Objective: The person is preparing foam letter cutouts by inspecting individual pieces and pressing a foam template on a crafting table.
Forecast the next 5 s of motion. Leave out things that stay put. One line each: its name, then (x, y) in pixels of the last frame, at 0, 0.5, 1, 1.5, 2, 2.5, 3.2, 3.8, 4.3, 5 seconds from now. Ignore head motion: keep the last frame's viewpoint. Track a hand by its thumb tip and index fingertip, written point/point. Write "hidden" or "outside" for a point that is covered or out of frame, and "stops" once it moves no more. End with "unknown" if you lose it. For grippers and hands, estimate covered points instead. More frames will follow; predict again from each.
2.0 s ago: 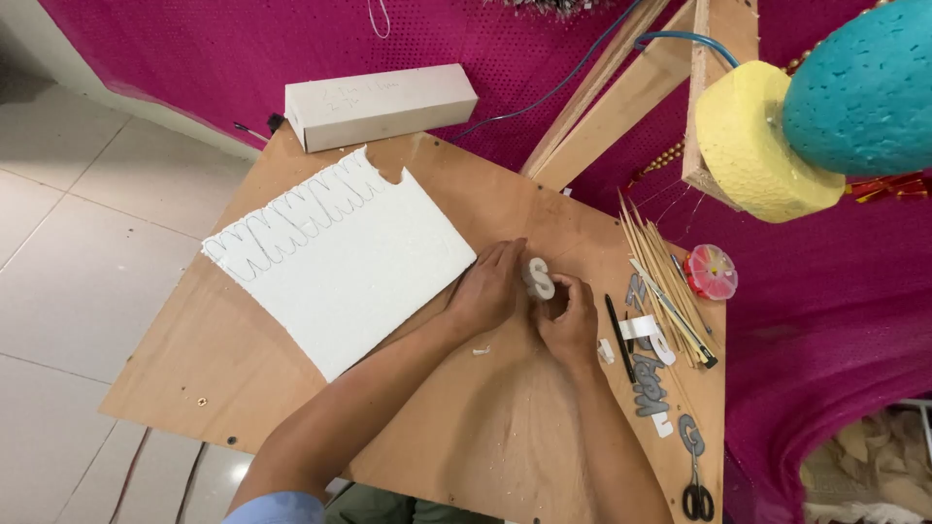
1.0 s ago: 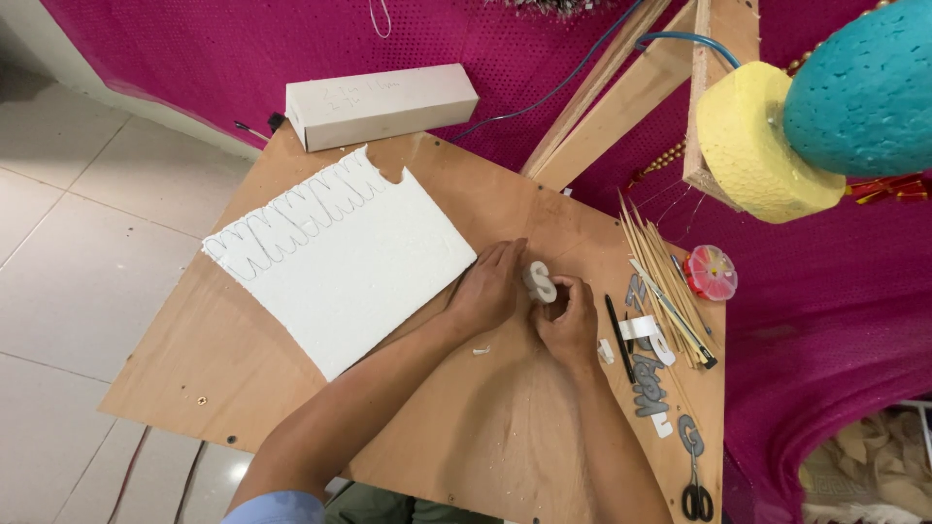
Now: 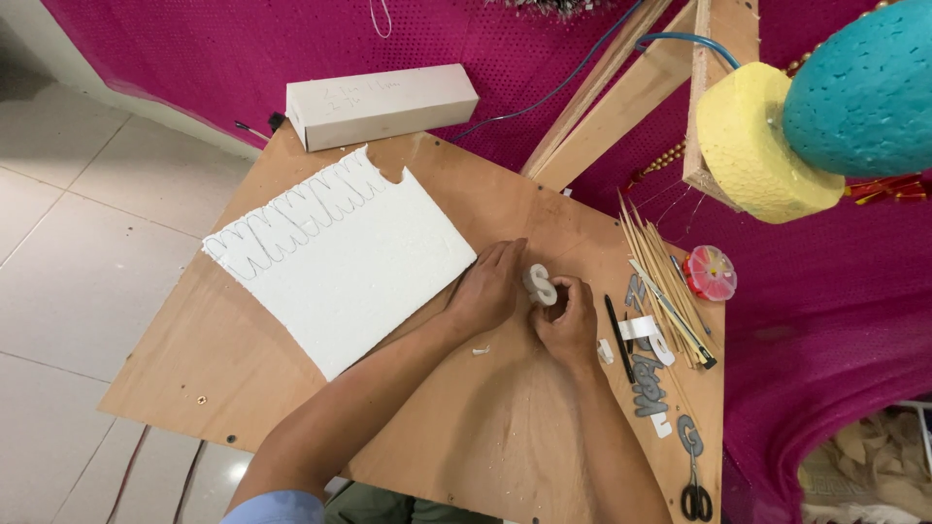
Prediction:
white foam letter S: (540, 284) (542, 286) (542, 286) (542, 288) (543, 291) (544, 297) (541, 316) (543, 317) (553, 286) (545, 280)
left hand: (509, 275)/(526, 242) (510, 276)/(525, 243) (509, 275)/(526, 243) (511, 274)/(525, 243) (513, 274)/(524, 242) (513, 274)/(521, 234) (524, 333)/(538, 292) (513, 327)/(519, 318) (519, 340)/(527, 332) (514, 353)/(519, 347)
right hand: (534, 309)/(553, 282) (537, 311)/(553, 284) (539, 311)/(554, 284) (541, 312)/(553, 285) (542, 313)/(551, 287) (549, 315)/(551, 291) (545, 319)/(546, 310) (543, 318)/(544, 309) (552, 304)/(566, 283) (539, 292)/(553, 272)

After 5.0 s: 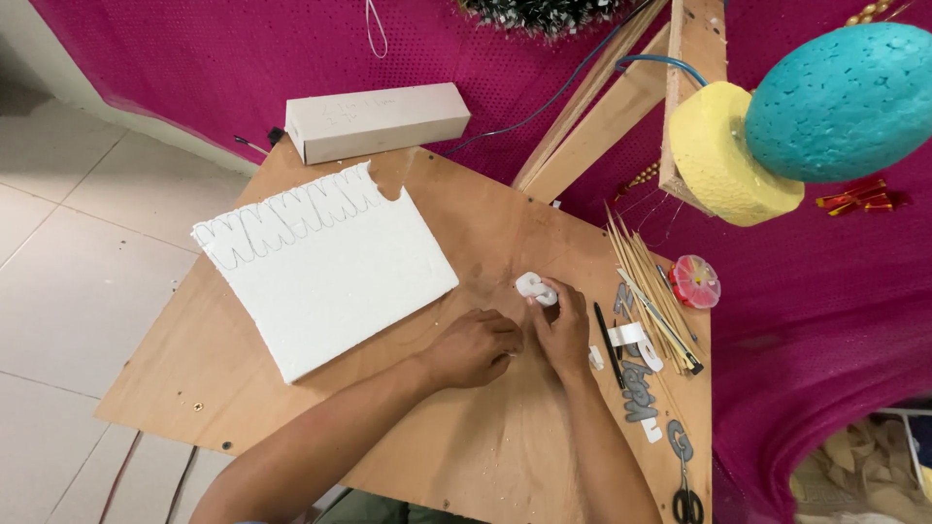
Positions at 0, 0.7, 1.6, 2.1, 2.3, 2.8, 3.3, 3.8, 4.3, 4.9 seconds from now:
white foam letter S: (536, 288) (534, 289) (536, 291) (534, 291) (534, 292) (535, 294) (532, 317) (539, 324) (540, 316) (526, 321)
left hand: (506, 360)/(511, 353) (504, 362)/(508, 355) (504, 361)/(508, 354) (504, 361)/(508, 355) (505, 362)/(508, 354) (503, 361)/(508, 355) (493, 309)/(493, 312) (505, 340)/(535, 293) (512, 330)/(523, 292) (517, 331)/(509, 305)
right hand: (530, 300)/(543, 281) (529, 300)/(541, 281) (530, 302)/(541, 283) (531, 302)/(541, 284) (531, 302)/(541, 285) (531, 306)/(540, 287) (528, 320)/(542, 309) (529, 326)/(549, 314) (534, 322)/(552, 309) (513, 326)/(536, 305)

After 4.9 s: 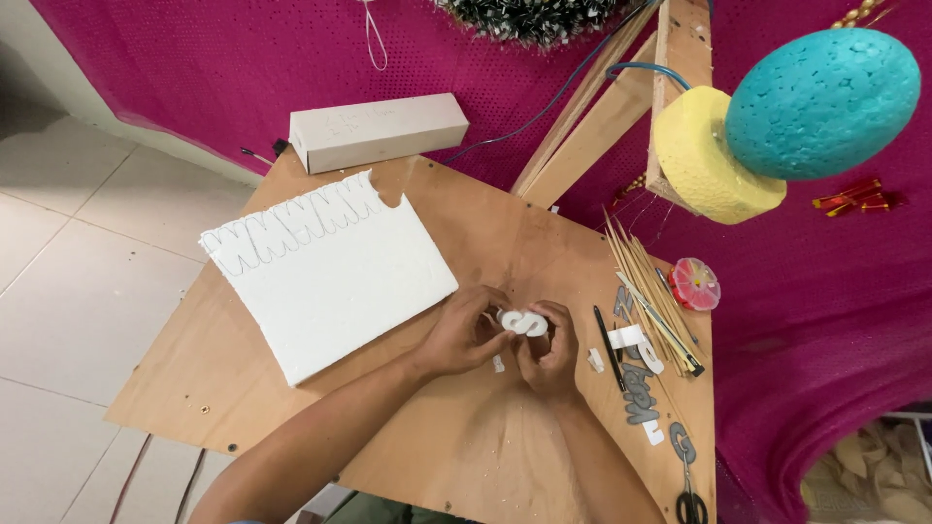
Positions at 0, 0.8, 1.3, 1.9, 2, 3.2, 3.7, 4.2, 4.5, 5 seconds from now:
white foam letter S: (524, 323) (518, 309) (509, 303) (523, 324) (532, 339) (528, 341) (520, 339) (516, 341) (515, 340) (509, 339)
left hand: (515, 333)/(508, 308) (513, 329)/(510, 302) (492, 322)/(497, 297) (512, 341)/(506, 321) (519, 358)/(515, 336) (508, 357)/(518, 330) (501, 344)/(520, 325) (497, 343)/(521, 323) stops
right hand: (512, 328)/(534, 307) (510, 329)/(538, 307) (504, 382)/(493, 378) (545, 349)/(557, 324) (542, 351)/(560, 317) (529, 355)/(551, 335) (538, 359)/(540, 337) (537, 356)/(535, 343) (538, 356)/(537, 346) (526, 356)/(526, 345)

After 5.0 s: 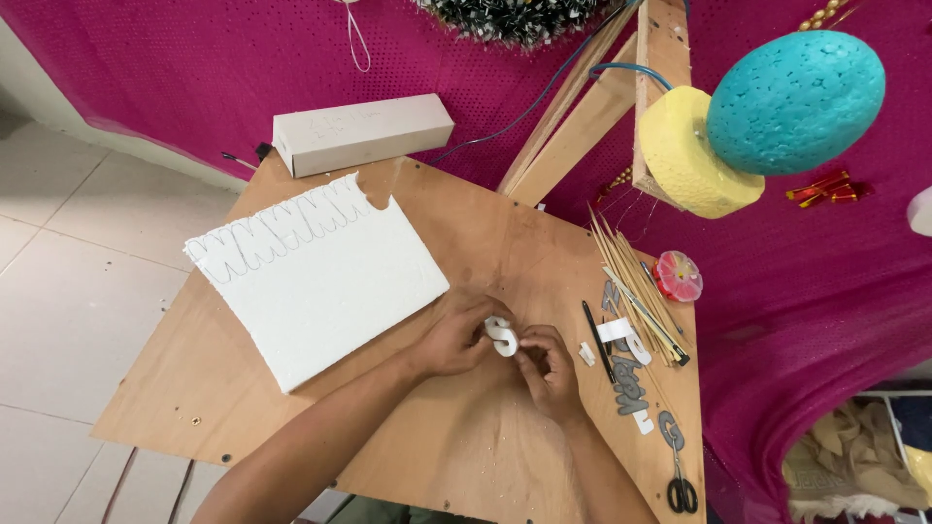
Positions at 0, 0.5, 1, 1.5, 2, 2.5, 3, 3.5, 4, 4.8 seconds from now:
left hand: (490, 334)/(516, 316) (490, 335)/(514, 316) (492, 334)/(513, 314) (492, 338)/(516, 317) (492, 345)/(514, 325) (493, 344)/(512, 326) (492, 342)/(509, 320) (492, 334)/(508, 316) (493, 334)/(509, 317) (495, 338)/(506, 340)
right hand: (519, 352)/(518, 342) (520, 352)/(519, 344) (523, 348)/(519, 337) (523, 350)/(517, 344) (503, 364)/(517, 352) (505, 362)/(525, 347) (508, 359)/(530, 344) (531, 341)/(529, 338) stops

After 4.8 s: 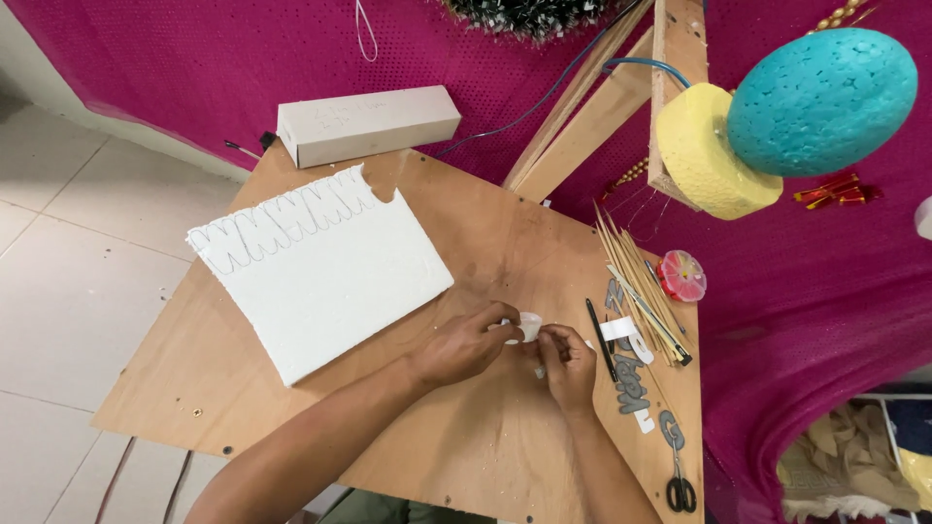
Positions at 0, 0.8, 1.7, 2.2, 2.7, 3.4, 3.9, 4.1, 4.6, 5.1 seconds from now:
white foam letter S: (523, 327) (523, 314) (525, 284) (523, 287) (523, 288) (523, 290) (523, 291) (524, 292) (531, 302) (530, 320)
left hand: (500, 335)/(511, 337) (514, 339)/(511, 317) (504, 339)/(507, 334) (503, 343)/(506, 336) (502, 343)/(505, 336) (501, 345)/(503, 337) (500, 346)/(503, 340) (501, 347)/(501, 340) (500, 344)/(502, 339) (520, 329)/(515, 293)
right hand: (539, 336)/(536, 330) (524, 342)/(533, 311) (520, 301)/(536, 282) (519, 305)/(534, 284) (519, 306)/(532, 285) (520, 307)/(533, 286) (522, 306)/(533, 286) (523, 307)/(534, 286) (532, 315)/(538, 293) (536, 333)/(542, 315)

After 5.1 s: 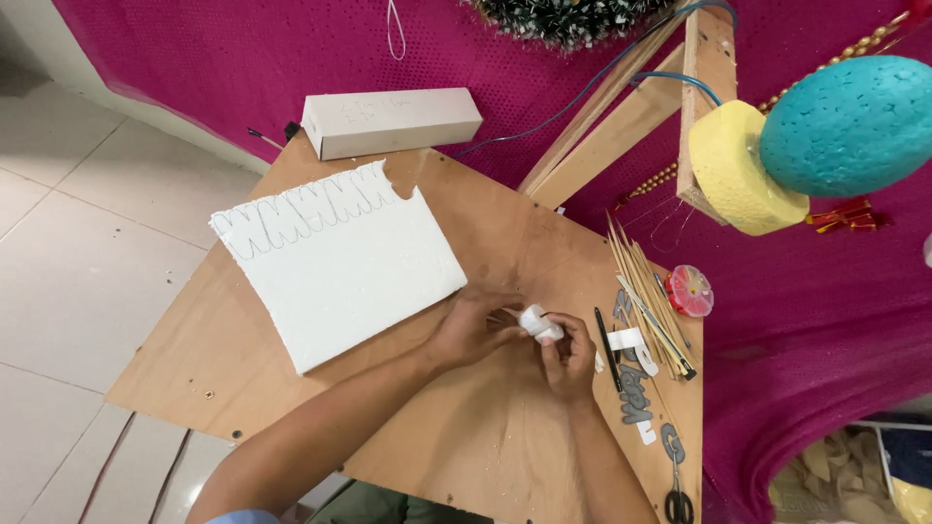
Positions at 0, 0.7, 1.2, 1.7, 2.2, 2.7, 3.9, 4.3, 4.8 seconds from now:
white foam letter S: (540, 325) (537, 311) (542, 312) (535, 318) (557, 302) (561, 272) (547, 252) (537, 256) (532, 262)
left hand: (532, 332)/(528, 297) (522, 355)/(525, 343) (519, 332)/(516, 301) (515, 318)/(522, 312) (532, 402)/(507, 398) (530, 399)/(508, 395) (543, 391)/(530, 388) (543, 386)/(525, 387) (553, 364)/(524, 363)
right hand: (546, 338)/(552, 320) (534, 326)/(550, 308) (545, 328)/(557, 308) (534, 332)/(547, 313) (558, 314)/(570, 306) (563, 285)/(558, 299) (553, 258)/(564, 242) (549, 261)/(550, 244) (544, 263)/(546, 243)

